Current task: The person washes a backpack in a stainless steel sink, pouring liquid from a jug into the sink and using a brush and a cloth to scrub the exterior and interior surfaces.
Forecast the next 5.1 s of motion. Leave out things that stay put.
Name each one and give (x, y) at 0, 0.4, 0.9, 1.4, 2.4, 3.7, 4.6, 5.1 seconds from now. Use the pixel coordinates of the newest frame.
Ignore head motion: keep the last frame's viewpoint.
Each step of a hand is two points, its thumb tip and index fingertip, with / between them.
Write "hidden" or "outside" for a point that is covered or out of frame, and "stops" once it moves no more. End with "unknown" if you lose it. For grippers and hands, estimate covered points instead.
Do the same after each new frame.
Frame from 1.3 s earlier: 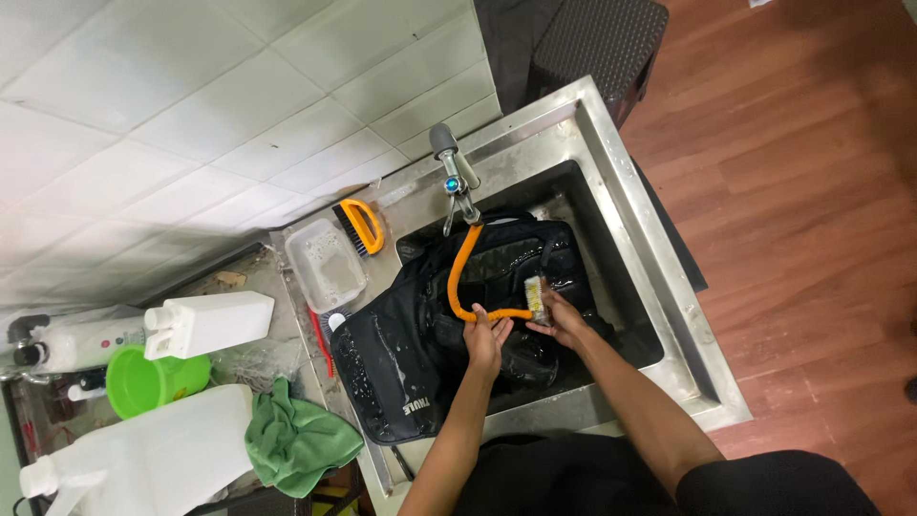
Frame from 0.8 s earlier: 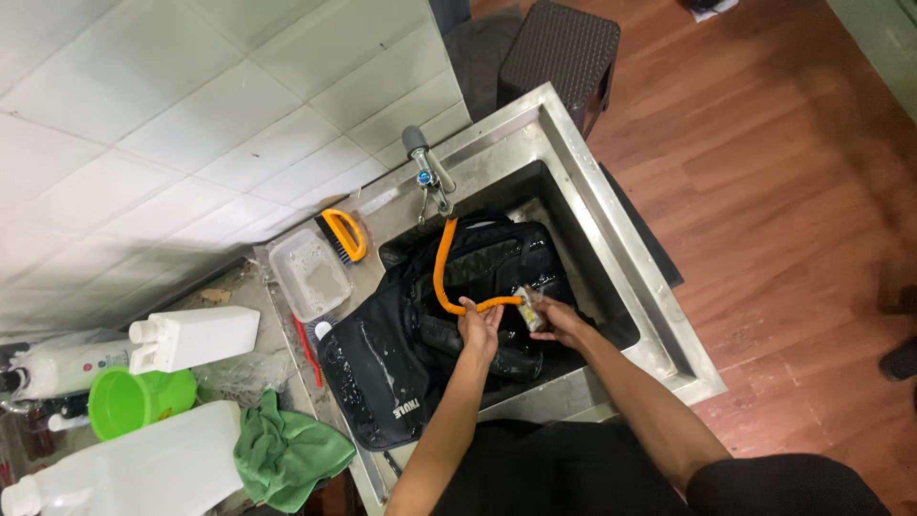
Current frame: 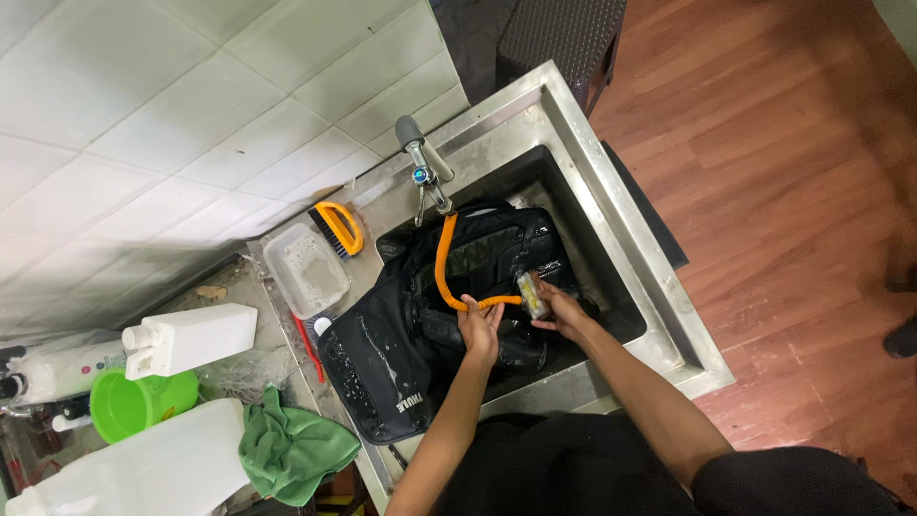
orange hose: (441, 284) (449, 285) (443, 276) (455, 283) (469, 212) stops
small clear and yellow scrub brush: (532, 295) (540, 293) (539, 303) (532, 309) (425, 268) hidden hidden hidden
left hand: (465, 294)/(473, 296) (478, 294)/(486, 299) (464, 288)/(468, 289) (477, 298)/(473, 299) (475, 410)/(471, 385) (451, 385)/(429, 366) (452, 393)/(429, 370) (452, 397)/(431, 373)
right hand: (538, 292)/(538, 280) (545, 289)/(546, 278) (543, 302)/(542, 291) (535, 302)/(536, 295) (424, 291)/(424, 249) (515, 285)/(526, 269) (494, 261)/(496, 251) (472, 296)/(462, 276)

